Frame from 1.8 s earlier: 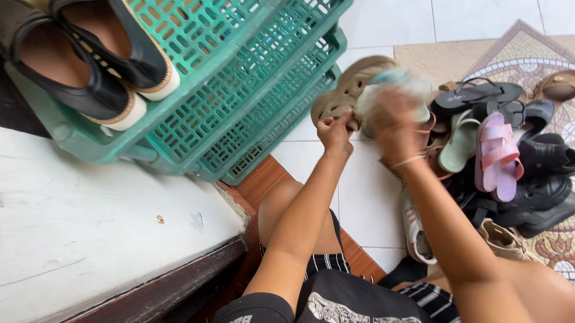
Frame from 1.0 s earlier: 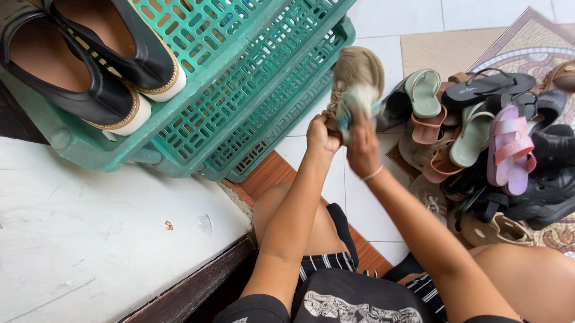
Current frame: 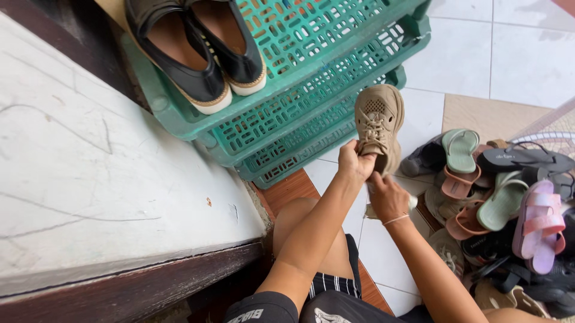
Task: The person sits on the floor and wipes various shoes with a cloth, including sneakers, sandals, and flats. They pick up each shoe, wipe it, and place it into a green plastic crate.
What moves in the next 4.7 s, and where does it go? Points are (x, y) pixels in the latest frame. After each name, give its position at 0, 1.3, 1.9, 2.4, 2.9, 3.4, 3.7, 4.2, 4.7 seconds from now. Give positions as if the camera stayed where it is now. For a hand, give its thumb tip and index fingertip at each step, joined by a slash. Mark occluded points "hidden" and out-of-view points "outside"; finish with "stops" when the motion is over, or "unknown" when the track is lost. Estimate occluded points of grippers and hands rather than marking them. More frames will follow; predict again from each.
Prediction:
white and teal cloth: (385, 205) (330, 73) (375, 147) (407, 275) (441, 284) outside outside (426, 308) outside
tan laced clog sneaker: (378, 127) outside (272, 14) stops
beige laced sneaker: (510, 301) (510, 301) (510, 301) (510, 301) (510, 301) (510, 301) (510, 301) (495, 305) outside
left hand: (355, 136)/(366, 131) (292, 40)/(274, 12) (386, 122)/(371, 95) (398, 234)/(397, 222) (396, 252)/(396, 241) (409, 266)/(407, 258) (411, 262)/(410, 254) (416, 271)/(414, 264) (407, 246)/(406, 240)
right hand: (370, 183)/(375, 176) (318, 29)/(320, 13) (376, 133)/(381, 126) (425, 265)/(439, 269) (458, 282)/(461, 280) outside/(442, 322) outside/(481, 319) (447, 293)/(450, 280) outside

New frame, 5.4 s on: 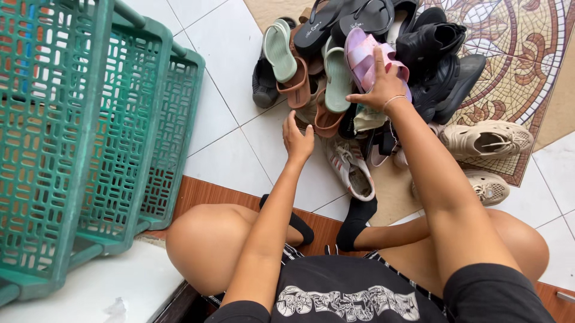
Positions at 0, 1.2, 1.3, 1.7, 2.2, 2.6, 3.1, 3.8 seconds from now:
white and teal cloth: (369, 118) (332, 131) (356, 116) (416, 76) (409, 92) (307, 79) (240, 118) (194, 157)
tan laced clog sneaker: (310, 109) (310, 109) (310, 109) (310, 109) (326, 104) (294, 131) (222, 186) (166, 188)
purple slide with pink straps: (365, 59) (301, 170) stops
mint green flip-flop: (337, 76) (331, 70) (338, 52) (368, 27) (373, 27) (376, 17) stops
terracotta strap sandal: (328, 118) (348, 78) (359, 73) (391, 53) (379, 56) (360, 68) stops
black flip-flop: (319, 24) (319, 24) (301, 25) hidden hidden hidden outside outside
black flip-flop: (367, 20) (367, 20) (367, 10) hidden hidden hidden outside outside
left hand: (311, 126)/(294, 111) (292, 106)/(289, 111) (295, 92)/(291, 100) (301, 89)/(301, 82) (325, 127)/(317, 121) (288, 140)/(288, 129) (241, 197)/(245, 195) (206, 185)/(210, 190)
right hand: (353, 103)/(382, 48) (341, 101)/(339, 107) (363, 89)/(358, 92) (417, 52)/(408, 54) (412, 62)/(421, 63) (330, 92)/(322, 85) (267, 135)/(247, 133) (229, 169)/(207, 167)

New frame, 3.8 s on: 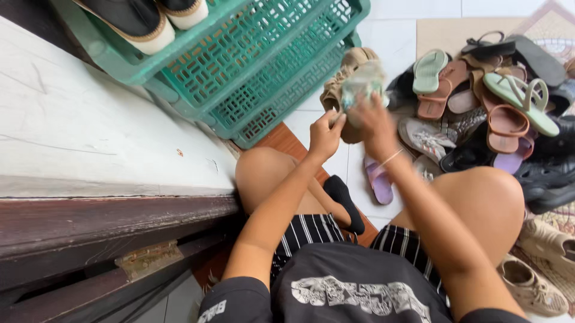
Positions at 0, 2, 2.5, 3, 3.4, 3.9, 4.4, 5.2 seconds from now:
white and teal cloth: (363, 92) (383, 18) (401, 43) (414, 62) (423, 74) (434, 225) (440, 232) (383, 214)
tan laced clog sneaker: (349, 92) outside hidden hidden hidden hidden hidden hidden
white sneaker with orange stripes: (427, 168) (427, 168) (427, 168) (427, 168) (427, 168) (427, 168) (427, 168) (407, 153)
left hand: (341, 119)/(336, 126) (322, 93)/(310, 84) (321, 95)/(318, 94) (325, 96)/(321, 95) (333, 114)/(330, 112) (397, 181)/(392, 177) (400, 201)/(397, 198) (377, 170)/(381, 171)
right hand: (375, 116)/(365, 103) outside unknown

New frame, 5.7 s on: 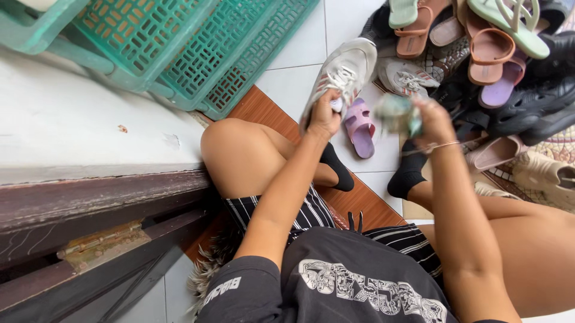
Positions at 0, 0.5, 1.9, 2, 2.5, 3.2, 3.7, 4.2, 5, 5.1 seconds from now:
white and teal cloth: (397, 115) (386, 42) (374, 59) (391, 29) (345, 121) (296, 119) (267, 118) (247, 130) (380, 115) (392, 126)
white sneaker with orange stripes: (340, 83) (316, 83) (287, 42) (291, 41) (295, 43) (286, 78) (247, 97) (241, 101) (230, 107) (230, 107)
left hand: (338, 92)/(337, 91) (322, 90)/(325, 87) (290, 60)/(300, 54) (292, 62)/(303, 57) (287, 56)/(295, 47) (300, 77)/(309, 79) (269, 60)/(268, 61) (247, 66)/(247, 66) (336, 78)/(340, 78) (339, 82)/(343, 83)
right hand: (412, 106)/(408, 100) (382, 36)/(384, 27) (387, 44)/(382, 45) (392, 33)/(397, 26) (344, 107)/(358, 106) (320, 128)/(327, 120) (267, 108)/(267, 106) (242, 120)/(244, 120) (393, 113)/(407, 101) (406, 119)/(423, 104)

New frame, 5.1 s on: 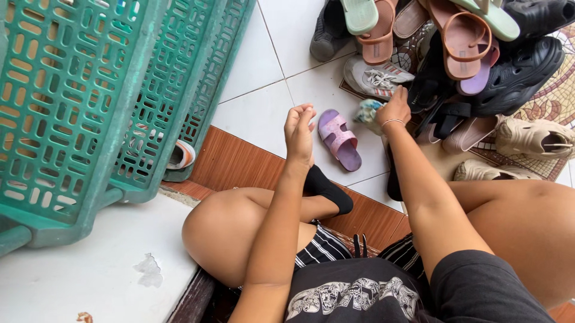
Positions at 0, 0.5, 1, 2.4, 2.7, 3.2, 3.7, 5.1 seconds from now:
white and teal cloth: (369, 114) (347, 121) (378, 97) (376, 55) (396, 78) (440, 62) (384, 95) (344, 166)
white sneaker with orange stripes: (377, 78) (366, 98) (316, 122) (328, 135) (323, 144) (346, 124) (307, 70) (242, 88)
left hand: (307, 108)/(310, 105) (310, 116)/(312, 116) (299, 129)/(301, 127) (343, 133)/(346, 133) (341, 144)/(345, 141) (307, 133)/(320, 115) (265, 95)/(284, 77) (238, 98)/(241, 77)
right hand: (383, 103)/(397, 83) (360, 104)/(369, 101) (387, 78)/(382, 81) (373, 68)/(373, 62) (391, 88)/(389, 71) (418, 73)/(438, 49) (383, 116)/(394, 102) (339, 163)/(335, 153)

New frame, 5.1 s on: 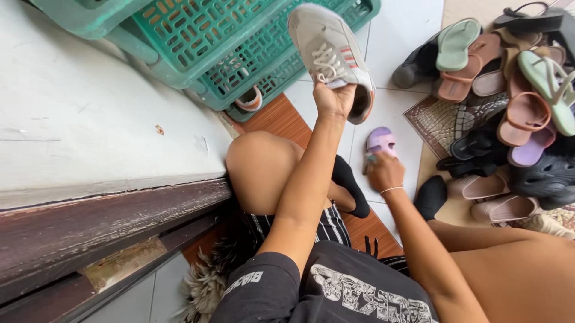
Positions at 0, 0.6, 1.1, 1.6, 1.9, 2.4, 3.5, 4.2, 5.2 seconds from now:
white and teal cloth: (371, 161) (352, 148) (317, 121) (285, 98) (272, 99) (285, 109) (437, 141) (446, 97) (422, 106)
white sneaker with orange stripes: (331, 59) (332, 97) (311, 87) (283, 86) (280, 87) (275, 88) stops
mint green flip-flop: (457, 44) (457, 44) (457, 44) (457, 44) (457, 44) (457, 44) (457, 44) (408, 77) (377, 72)
terracotta strap sandal: (467, 70) (467, 70) (467, 70) (467, 70) (467, 70) (467, 70) (467, 70) (442, 72) (413, 56)
dark gray sneaker: (417, 65) (417, 65) (417, 65) (417, 65) (417, 65) (417, 65) (417, 65) (418, 80) (399, 98)
left hand: (320, 69)/(332, 55) (327, 98)/(340, 95) (330, 86)/(334, 84) (296, 62)/(299, 60) (293, 60)/(297, 58) (297, 67)/(299, 64) (383, 122)/(381, 115) (403, 119)/(400, 109) (385, 112)/(381, 115)
right hand: (368, 158)/(370, 147) (355, 150)/(358, 141) (333, 133)/(333, 121) (286, 100)/(283, 87) (274, 101)/(270, 86) (291, 111)/(291, 100) (414, 123)/(417, 117) (442, 93)/(457, 88) (414, 109)/(429, 99)

